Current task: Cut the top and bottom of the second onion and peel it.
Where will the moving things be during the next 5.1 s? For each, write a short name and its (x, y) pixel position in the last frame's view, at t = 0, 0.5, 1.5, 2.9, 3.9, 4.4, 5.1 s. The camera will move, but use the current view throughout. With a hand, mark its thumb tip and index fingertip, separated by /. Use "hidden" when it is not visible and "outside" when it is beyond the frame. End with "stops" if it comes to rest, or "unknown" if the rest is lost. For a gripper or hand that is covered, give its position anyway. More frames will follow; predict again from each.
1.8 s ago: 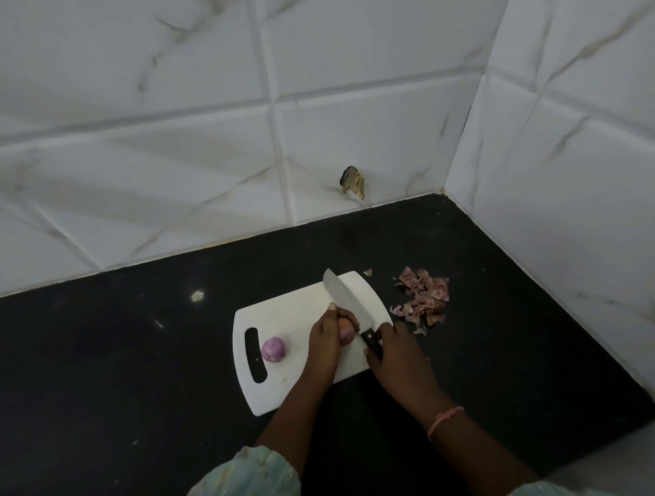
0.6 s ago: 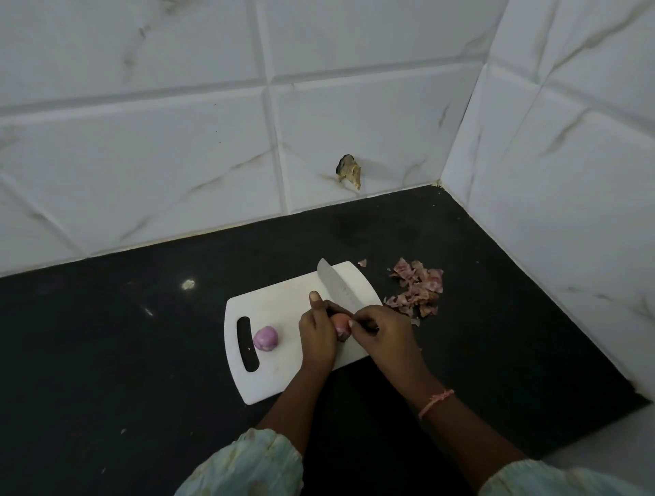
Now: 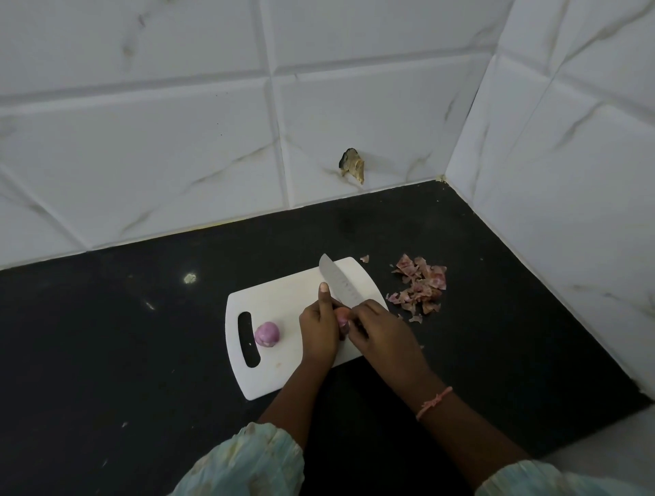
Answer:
small red onion with orange-brown skin: (342, 318) (341, 323) (346, 308) (343, 300) stops
left hand: (321, 286)/(345, 317) (318, 289)/(350, 318) (339, 296)/(353, 305) (339, 297)/(349, 291) (337, 295)/(346, 285) stops
right hand: (348, 319)/(350, 323) (349, 323)/(351, 320) (356, 310)/(356, 309) (349, 298)/(349, 301) (348, 302)/(344, 294) (347, 301)/(348, 295) (352, 297)/(353, 290)

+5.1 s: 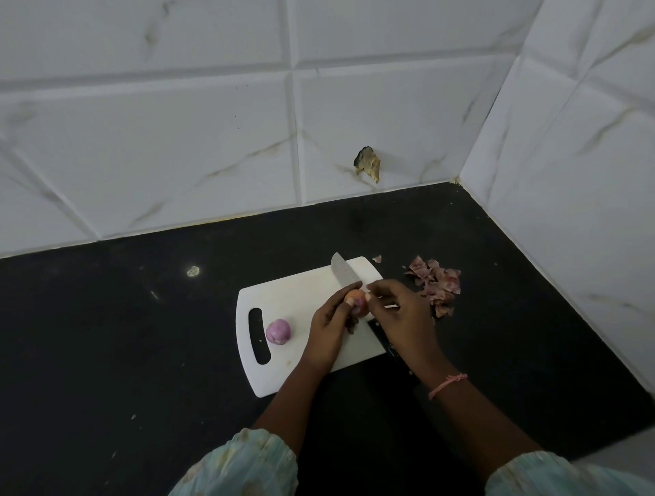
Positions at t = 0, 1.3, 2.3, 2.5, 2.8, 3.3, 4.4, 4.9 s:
left hand: (348, 298)/(359, 285) (351, 298)/(359, 286) (345, 302)/(353, 298) stops
right hand: (367, 297)/(368, 291) (363, 297)/(360, 301) (358, 304)/(356, 304) (354, 307)/(352, 290) (353, 307)/(347, 298) (358, 304)/(357, 300) (357, 311)/(354, 301) (360, 314)/(359, 311)

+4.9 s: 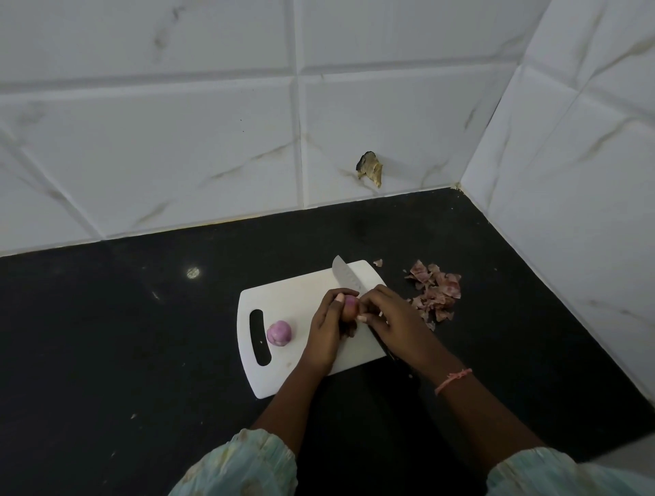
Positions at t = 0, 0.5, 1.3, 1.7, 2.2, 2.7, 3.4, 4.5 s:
small red onion with orange-brown skin: (349, 308) (351, 311) (351, 314) (350, 313) (354, 304) (351, 303) (349, 303) (369, 281)
left hand: (343, 294)/(358, 300) (341, 293)/(357, 303) (336, 292)/(355, 315) (331, 291)/(355, 306) (348, 296)/(355, 289) (348, 298)/(355, 292) (355, 302)/(353, 291) (357, 282)/(362, 275)
right hand: (360, 316)/(360, 313) (357, 316)/(347, 292) (357, 309)/(352, 308) (392, 317)/(389, 316) (358, 308)/(355, 294) (360, 304)/(360, 301) (362, 301)/(359, 296) (376, 291)/(376, 269)

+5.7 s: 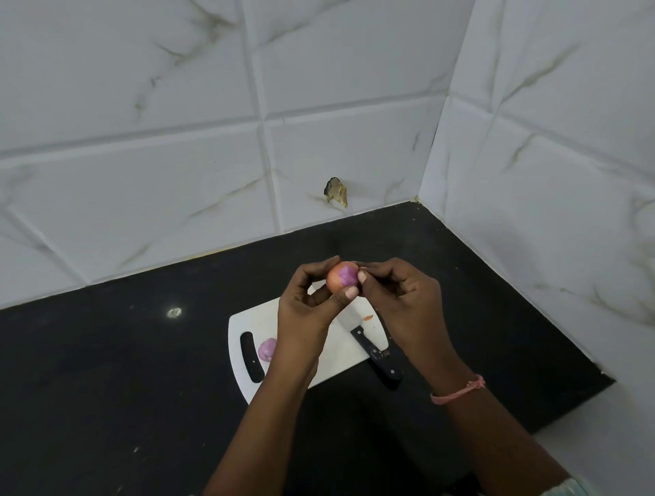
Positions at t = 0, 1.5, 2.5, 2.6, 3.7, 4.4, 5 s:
small red onion with orange-brown skin: (344, 278) (344, 261) (311, 271) (309, 270) (327, 276) (329, 275) (323, 268)
left hand: (354, 293)/(337, 266) (357, 276)/(341, 247) (312, 275)/(309, 260) (310, 274)/(307, 262) (337, 280)/(320, 272) (321, 275)/(329, 271) (323, 272)/(319, 259)
right hand: (362, 277)/(362, 268) (364, 264)/(361, 261) (323, 263)/(325, 262) (322, 262)/(323, 262) (339, 273)/(339, 264) (364, 260)/(368, 262) (335, 269)/(337, 258)

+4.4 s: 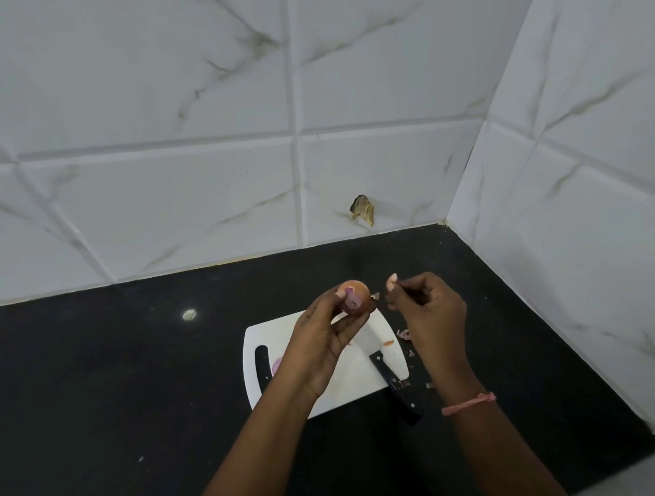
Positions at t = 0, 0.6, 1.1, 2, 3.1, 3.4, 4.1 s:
small red onion with orange-brown skin: (354, 297) (349, 289) (349, 292) (343, 293) stops
left hand: (346, 296)/(354, 292) (349, 294)/(344, 279) (349, 297)/(345, 282) (339, 294)/(339, 282) (336, 296)/(333, 280) stops
right hand: (392, 284)/(395, 286) (362, 291)/(365, 280) (366, 291)/(367, 280) (362, 285)/(360, 283) stops

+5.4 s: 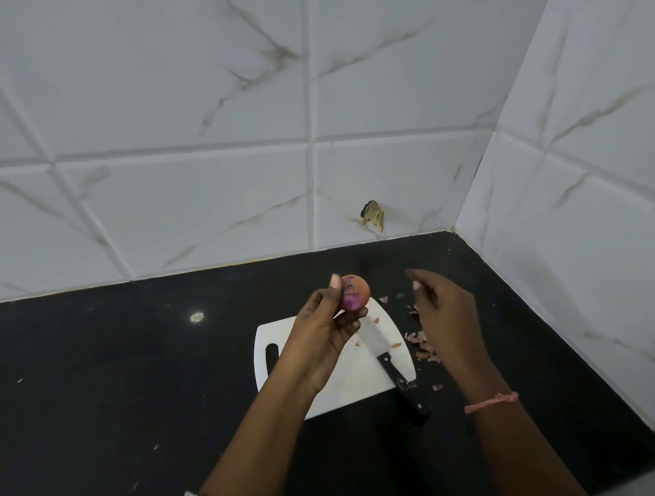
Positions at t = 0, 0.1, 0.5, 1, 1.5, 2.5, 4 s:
small red onion with orange-brown skin: (353, 292) (354, 294) (350, 301) (346, 301) (343, 302) (346, 295) (351, 286)
left hand: (335, 278)/(351, 285) (336, 274)/(352, 287) (335, 275)/(360, 287) (336, 271)/(356, 289) (333, 270)/(351, 292) (334, 272)/(355, 286) (338, 277)/(350, 265)
right hand: (416, 286)/(409, 268) (393, 283)/(386, 264) (358, 292)/(361, 286) (358, 290)/(357, 285) (356, 286)/(348, 288) (360, 291)/(361, 286) (365, 287)/(365, 281)

